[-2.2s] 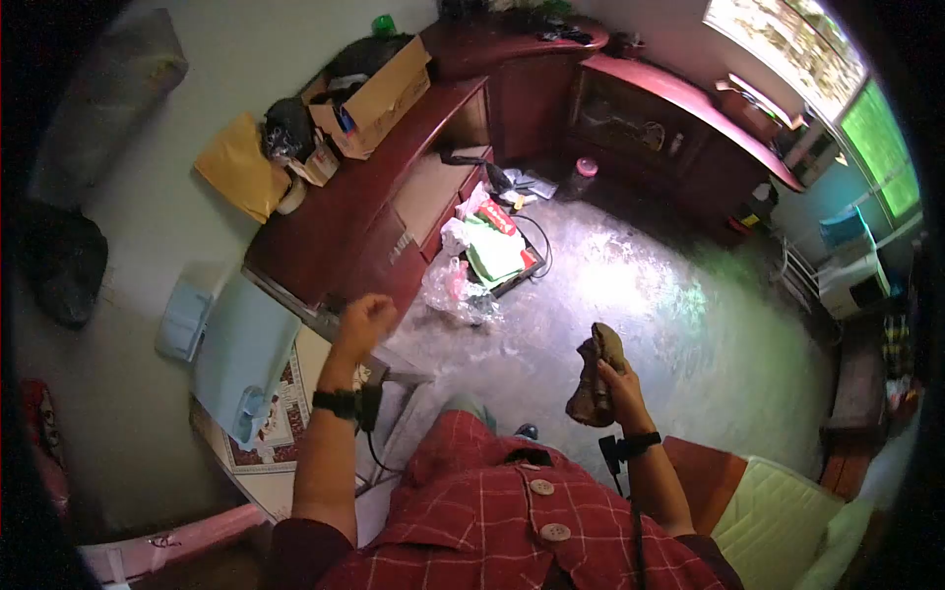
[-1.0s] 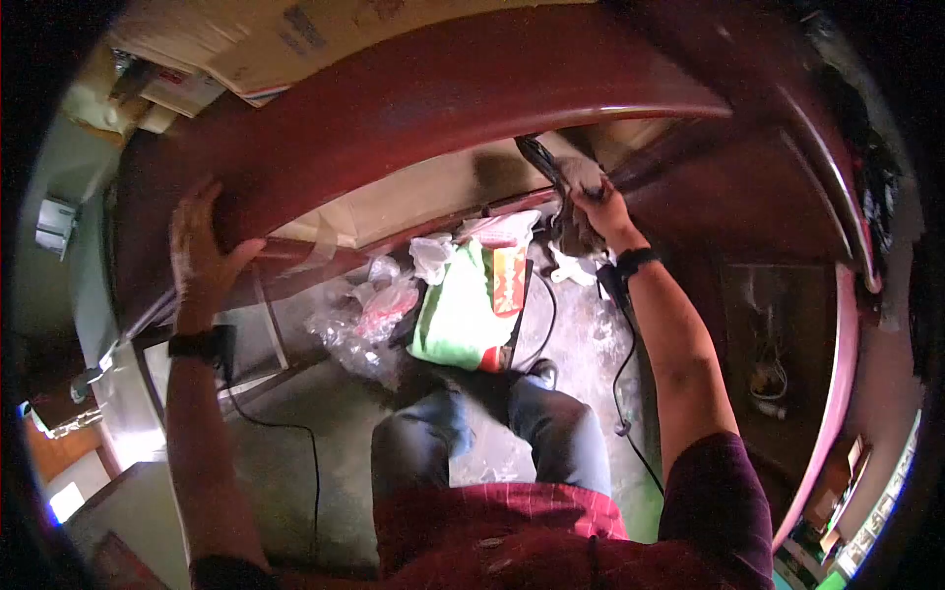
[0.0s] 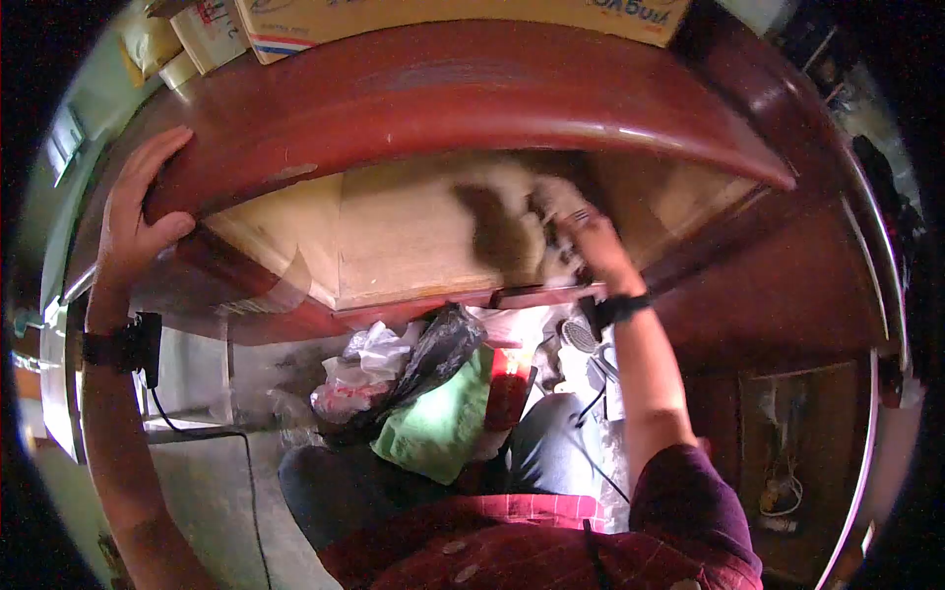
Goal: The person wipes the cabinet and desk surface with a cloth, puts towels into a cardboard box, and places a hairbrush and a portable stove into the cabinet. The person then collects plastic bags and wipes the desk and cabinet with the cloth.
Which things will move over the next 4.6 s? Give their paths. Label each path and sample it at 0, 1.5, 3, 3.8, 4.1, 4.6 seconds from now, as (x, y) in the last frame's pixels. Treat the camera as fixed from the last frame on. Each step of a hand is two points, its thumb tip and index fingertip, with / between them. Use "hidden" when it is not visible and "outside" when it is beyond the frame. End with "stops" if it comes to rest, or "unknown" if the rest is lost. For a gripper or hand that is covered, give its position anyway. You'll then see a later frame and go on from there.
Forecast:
brownish-grey wiping rag: (555, 221) (493, 235) hidden (382, 324) (406, 199) (351, 262)
right hand: (558, 224)/(562, 222) (497, 271)/(503, 261) (388, 184)/(384, 166) (419, 321)/(383, 307) (402, 233)/(400, 209) (368, 281)/(347, 256)

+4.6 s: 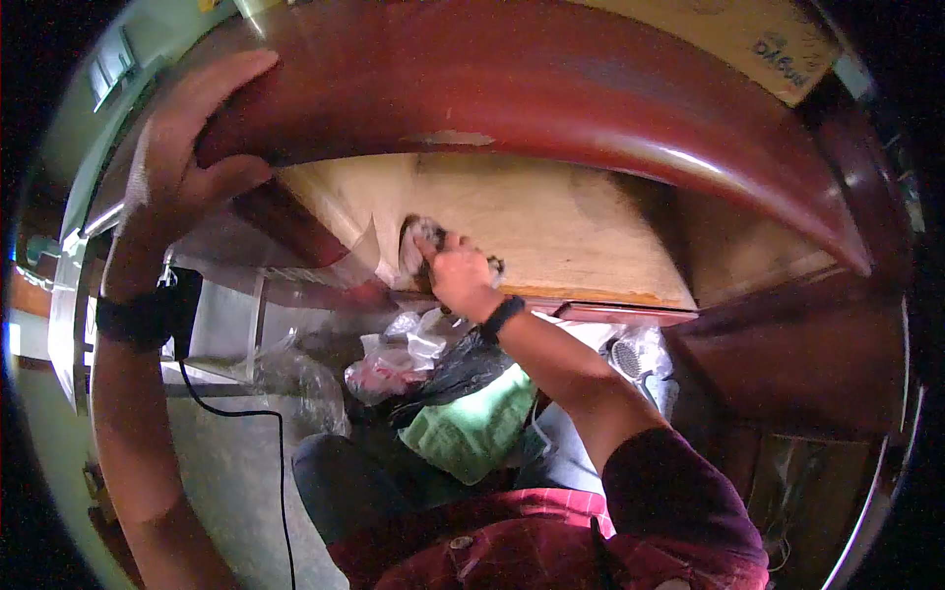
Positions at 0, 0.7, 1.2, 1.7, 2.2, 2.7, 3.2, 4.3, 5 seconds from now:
brownish-grey wiping rag: (424, 243) hidden hidden (421, 241) (670, 267) (689, 279) (697, 281) (804, 289) (305, 313)
left hand: (265, 174)/(260, 59) (236, 150)/(265, 60) (254, 166)/(249, 50) (252, 167)/(260, 57) (245, 149)/(256, 59) (231, 154)/(246, 61) (229, 172)/(239, 65) (244, 157)/(241, 66) (251, 174)/(234, 65)
right hand: (439, 268)/(420, 236) (540, 167)/(540, 158) (670, 203)/(672, 199) (440, 263)/(441, 241) (669, 288)/(685, 263) (695, 285)/(708, 265) (691, 271)/(704, 265) (820, 273)/(816, 268) (336, 218)/(315, 220)

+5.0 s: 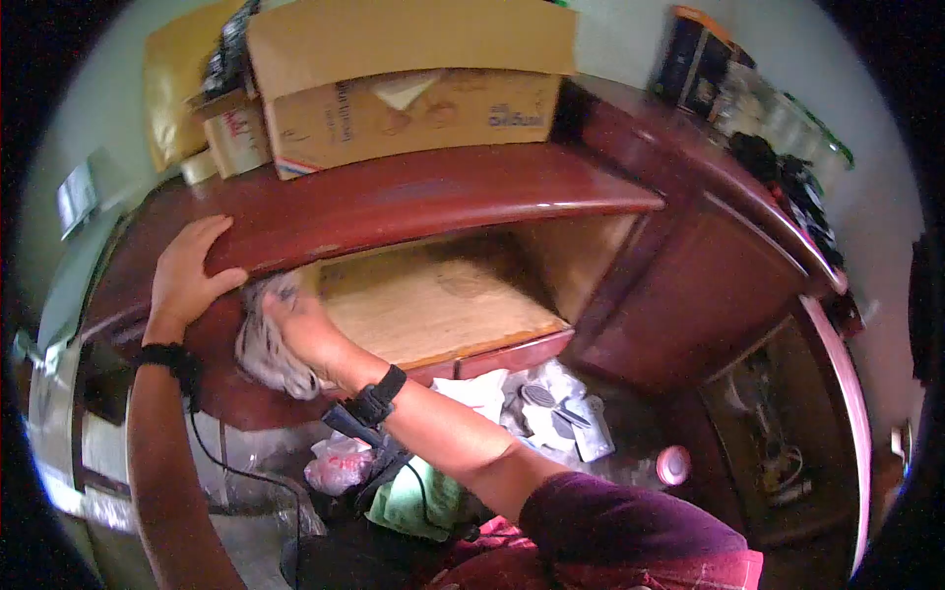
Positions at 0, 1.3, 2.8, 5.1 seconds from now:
brownish-grey wiping rag: (273, 342) (653, 210) (749, 297) hidden
right hand: (285, 288)/(273, 297) (665, 213)/(666, 202) (756, 255)/(753, 240) unknown

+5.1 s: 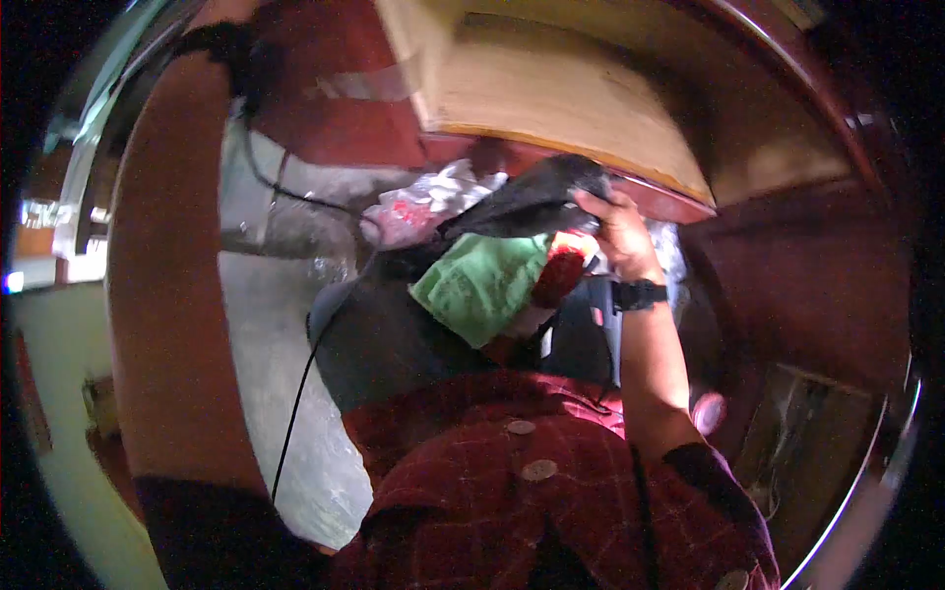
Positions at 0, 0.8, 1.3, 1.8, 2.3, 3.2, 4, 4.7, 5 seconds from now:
green towel: (480, 283) (480, 283) (480, 283) (480, 283) (507, 250) (575, 206) (619, 249) hidden hidden
pale pink towel bundle with red items: (590, 211) (590, 211) (590, 211) (590, 211) (586, 220) (685, 208) (758, 273) hidden hidden
red paper packet: (563, 268) (561, 249) (485, 268) (462, 319) stops

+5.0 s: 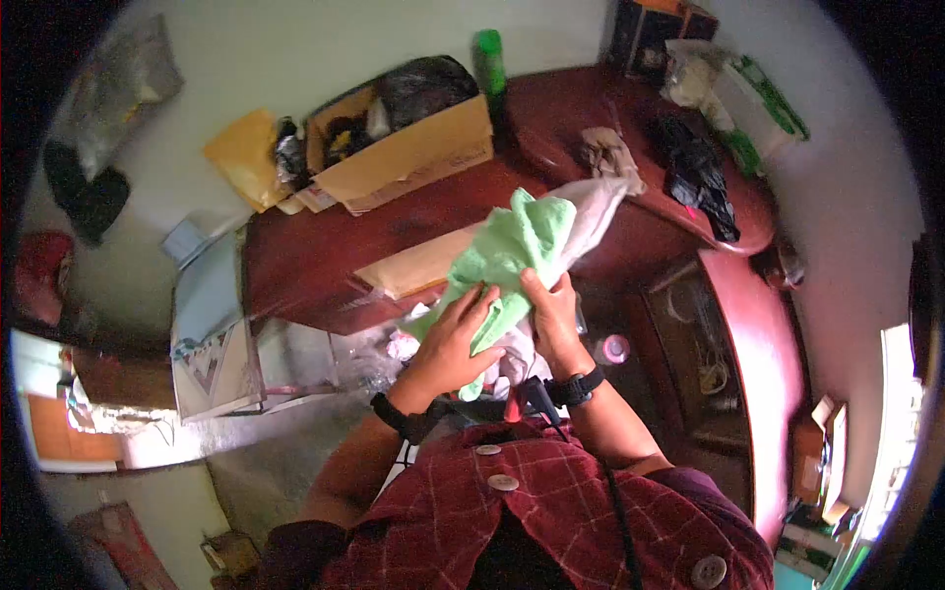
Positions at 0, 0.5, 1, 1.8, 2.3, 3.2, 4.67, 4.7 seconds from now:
green towel: (502, 273) (412, 296) (196, 349) (254, 343) (274, 326) (358, 310) (356, 176) (356, 176)
pale pink towel bundle with red items: (579, 229) (460, 337) (322, 122) (405, 107) (372, 106) (391, 106) (366, 107) (366, 107)
left hand: (497, 350)/(492, 289) (388, 314)/(395, 284) (171, 355)/(173, 335) (231, 341)/(231, 329) (247, 334)/(248, 321) (316, 321)/(310, 309) (326, 241)/(323, 207) (326, 239)/(319, 204)
right hand: (523, 272)/(530, 256) (487, 274)/(467, 274) (341, 78)/(344, 79) (402, 133)/(405, 126) (391, 104)/(406, 89) (413, 100)/(420, 80) (375, 83)/(375, 64) (376, 84)/(375, 67)

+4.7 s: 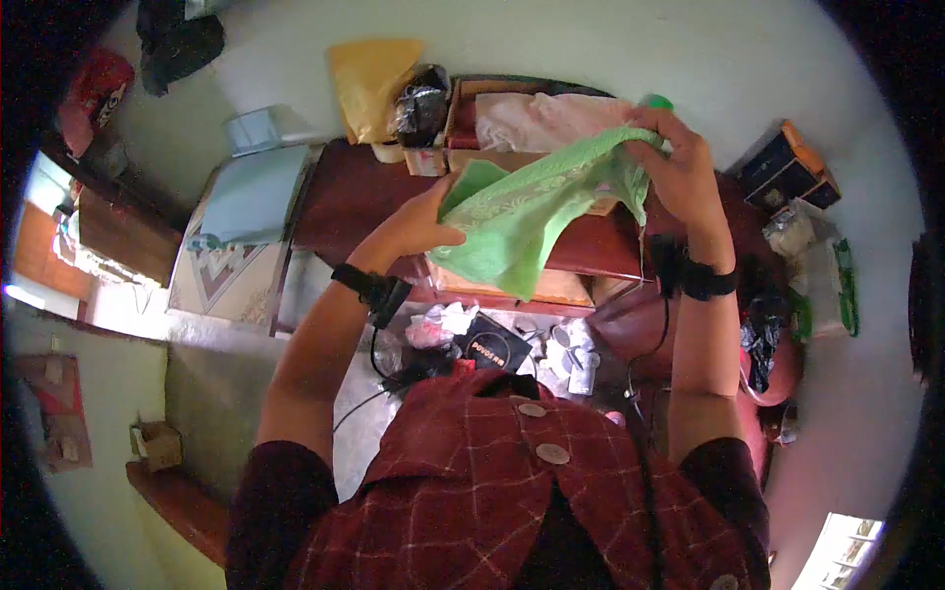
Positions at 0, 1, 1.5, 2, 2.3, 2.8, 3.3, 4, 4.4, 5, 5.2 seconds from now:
green towel: (539, 206) (575, 46) (562, 120) hidden hidden hidden hidden hidden hidden hidden hidden
white plastic bag: (452, 317) (452, 317) (452, 317) (452, 317) (452, 317) (452, 317) (452, 317) (464, 321) (450, 360) (472, 353) (441, 329)
left hand: (460, 241)/(464, 197) (474, 16)/(474, 8) (484, 145)/(490, 123) (513, 179)/(510, 150) (472, 279)/(471, 250) (409, 401)/(407, 390) (423, 390)/(422, 381) (460, 322)/(462, 318) (452, 341)/(456, 338) (462, 339)/(462, 335) (439, 324)/(431, 320)
right hand: (630, 145)/(634, 125) (687, 48)/(683, 39) (631, 157)/(632, 140) (606, 183)/(614, 156) (603, 329)/(605, 323) (553, 445)/(551, 446) (505, 429)/(504, 425) (495, 359)/(496, 345) (473, 358)/(469, 350) (508, 348)/(507, 342) (557, 338)/(565, 331)

